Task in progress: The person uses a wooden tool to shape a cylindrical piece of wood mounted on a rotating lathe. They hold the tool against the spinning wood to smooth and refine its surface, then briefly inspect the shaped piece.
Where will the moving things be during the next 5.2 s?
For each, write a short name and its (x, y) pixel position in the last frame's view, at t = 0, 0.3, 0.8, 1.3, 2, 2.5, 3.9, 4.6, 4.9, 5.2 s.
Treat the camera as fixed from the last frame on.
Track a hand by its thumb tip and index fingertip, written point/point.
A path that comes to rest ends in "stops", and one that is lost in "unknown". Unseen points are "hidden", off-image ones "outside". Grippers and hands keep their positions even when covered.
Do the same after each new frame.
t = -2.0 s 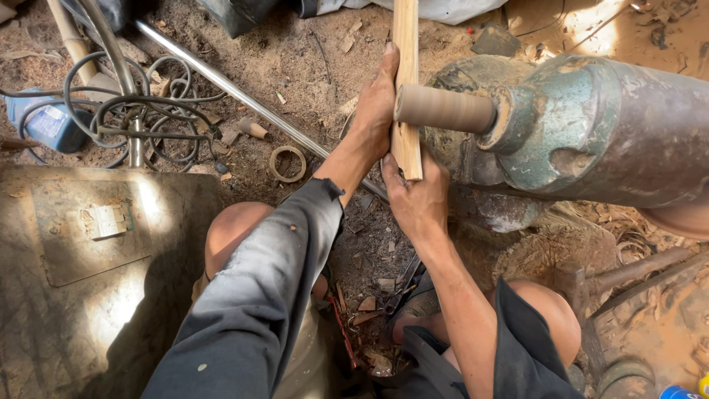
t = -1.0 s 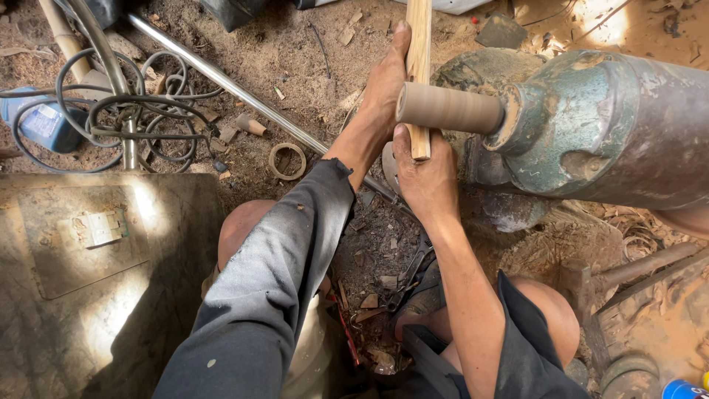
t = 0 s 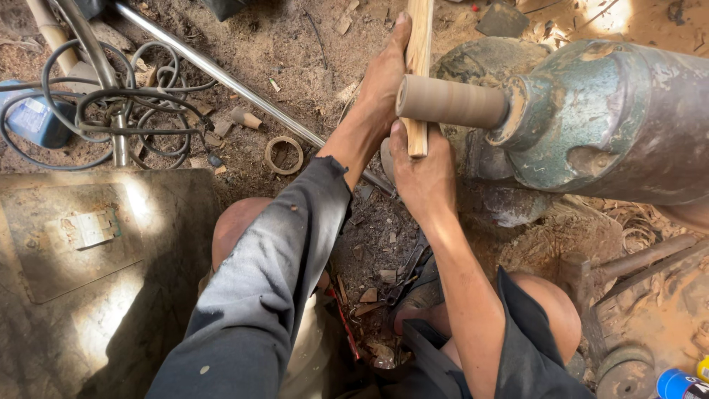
long flat curved wooden piece: (420, 47) (421, 43) (420, 60) (420, 32) (418, 113) (412, 201) (426, 106) (410, 218) (410, 184) (430, 136)
left hand: (402, 25)/(427, 55) (404, 13)/(433, 45) (405, 26)/(423, 51) outside/(426, 24) (400, 96)/(422, 117) (395, 185)/(403, 173) (414, 87)/(434, 117) (393, 205)/(414, 214) (396, 148)/(421, 188) (419, 107)/(453, 141)
right hand: (396, 129)/(398, 140) (396, 120)/(396, 134) (384, 168)/(399, 154) (396, 135)/(402, 107) (394, 247)/(412, 183) (373, 363)/(411, 264) (389, 244)/(411, 182) (364, 366)/(401, 287) (431, 297)/(404, 252) (433, 241)/(415, 216)

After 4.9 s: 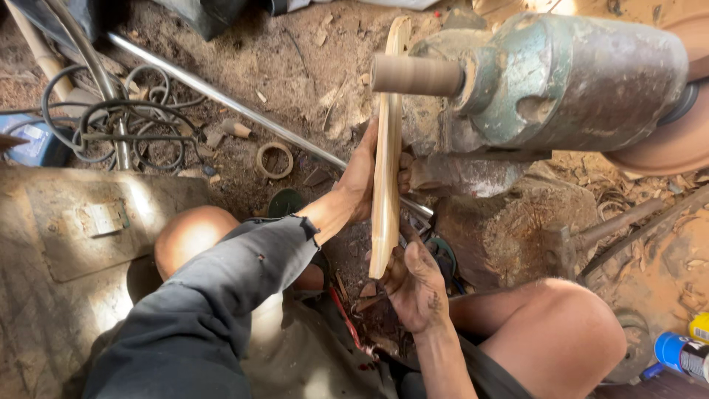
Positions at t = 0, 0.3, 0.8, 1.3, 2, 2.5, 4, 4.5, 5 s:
long flat curved wooden piece: (388, 150) (401, 106) (407, 42) (409, 29) (398, 98) (396, 172) (409, 40) (399, 139) (379, 166)
left hand: (373, 120)/(399, 154) (389, 83)/(422, 111) (388, 23)/(418, 32) (391, 3)/(429, 19) (386, 76)/(417, 101) (375, 150)/(414, 170) (388, 19)/(429, 29) (382, 122)/(425, 143) (373, 148)/(377, 144)
right hand: (416, 243)/(392, 217) (413, 197)/(397, 181) (417, 123)/(403, 112) (422, 98)/(412, 85) (409, 184)/(393, 173) (405, 268)/(396, 238) (420, 122)/(411, 114) (401, 237)/(400, 209) (394, 285)/(380, 236)

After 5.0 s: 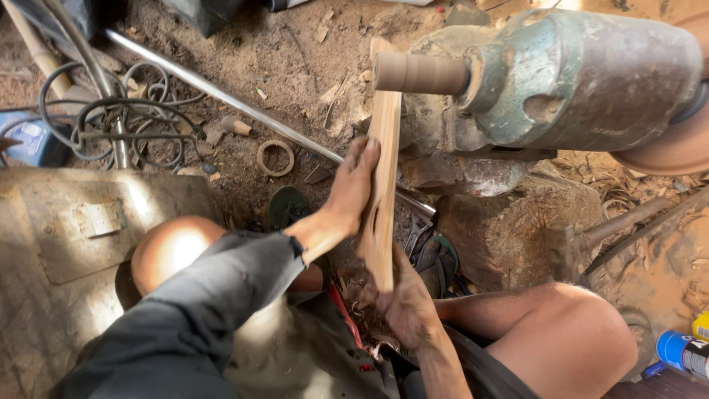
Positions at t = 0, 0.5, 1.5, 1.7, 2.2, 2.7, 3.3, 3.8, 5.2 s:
long flat curved wooden piece: (383, 164) (405, 61) (397, 23) (392, 37) (390, 104) (389, 167) (398, 97) (399, 17) (390, 42)
left hand: (377, 145)/(381, 141) (393, 67)/(383, 56) (380, 16)/(380, 15) (374, 37)/(373, 33) (370, 107)/(370, 92) (371, 174)/(373, 161) (383, 93)/(381, 87) (377, 10)/(389, 15) outside/(369, 7)
right hand: (398, 285)/(383, 234) (383, 162)/(380, 173) (384, 102)/(379, 106) (379, 133)/(378, 142) (372, 211)/(367, 210) (371, 279)/(369, 266) (383, 196)/(380, 195) (384, 105)/(386, 110) (385, 150)/(377, 142)

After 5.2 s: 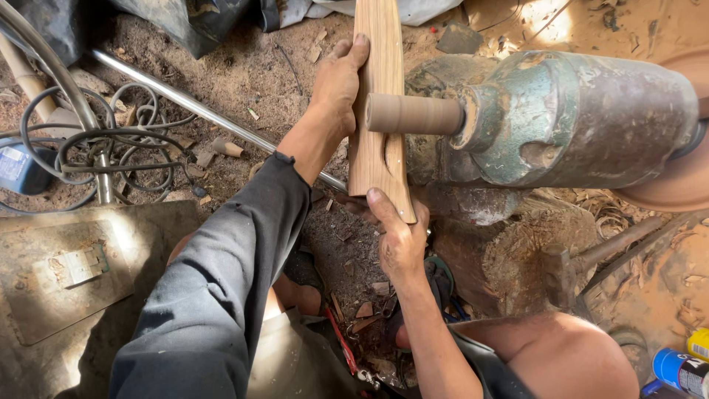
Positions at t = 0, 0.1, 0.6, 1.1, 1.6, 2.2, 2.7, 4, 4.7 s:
long flat curved wooden piece: (380, 84) (380, 90) (372, 194) (374, 234) (390, 179) (382, 224) (397, 251) (389, 191) (388, 210)
left hand: (363, 40)/(358, 43) (361, 44)/(356, 46) (352, 157)/(357, 148) (359, 141)/(381, 163) (377, 65)/(402, 96) (377, 149)/(395, 167) (389, 216)/(412, 224) (382, 77)/(394, 75) (384, 90)/(394, 100)
right hand: (376, 199)/(368, 185) (373, 209)/(369, 194) (362, 317)/(360, 303) (366, 272)/(402, 223) (376, 203)/(391, 177) (362, 269)/(366, 247) (368, 303)/(376, 274) (372, 220)/(404, 202) (371, 238)/(388, 218)

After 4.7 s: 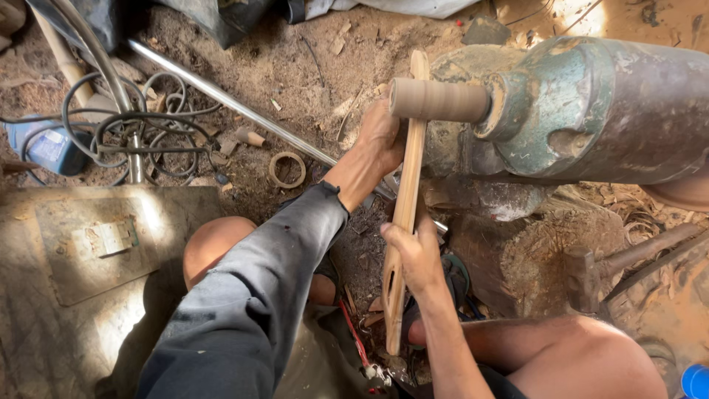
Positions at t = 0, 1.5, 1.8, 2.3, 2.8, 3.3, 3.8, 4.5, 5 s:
long flat curved wooden piece: (407, 202) (395, 239) (399, 254) (401, 278) (419, 234) (422, 162) (413, 234) (410, 286) (426, 269)
left hand: (407, 80)/(417, 90) (404, 126)/(410, 113) (407, 152)/(419, 138) (398, 174)/(423, 180) (414, 112)/(432, 126) (408, 36)/(435, 57) (403, 118)/(420, 127) (383, 185)/(417, 184) (402, 164)/(430, 166)
right hand: (389, 229)/(405, 211) (378, 269)/(386, 230) (378, 299)/(402, 239) (373, 331)/(419, 260) (395, 247)/(432, 199) (396, 172)/(429, 129) (388, 256)/(426, 203) (391, 329)/(441, 266) (406, 312)/(452, 253)

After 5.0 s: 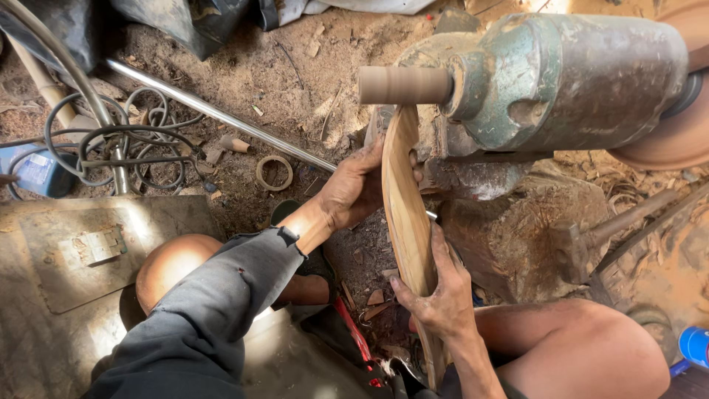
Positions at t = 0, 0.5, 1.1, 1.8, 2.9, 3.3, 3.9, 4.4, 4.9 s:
long flat curved wooden piece: (411, 238) (415, 221) (411, 142) (403, 213) (401, 240) (402, 210) (400, 146) (382, 208) (391, 176)
left hand: (380, 138)/(407, 141) (393, 112)/(415, 111) (385, 17)/(414, 35) (380, 99)/(405, 111) (390, 156)/(407, 139) (401, 107)/(406, 107) (386, 27)/(412, 42) (380, 102)/(377, 95) (384, 83)/(376, 63)
right hand: (396, 283)/(436, 222) (391, 248)/(438, 195) (382, 147)/(432, 117) (379, 234)/(423, 185) (386, 273)/(407, 228) (384, 218)/(388, 223) (385, 149)/(402, 125) (374, 215)/(373, 210) (375, 163)/(383, 152)

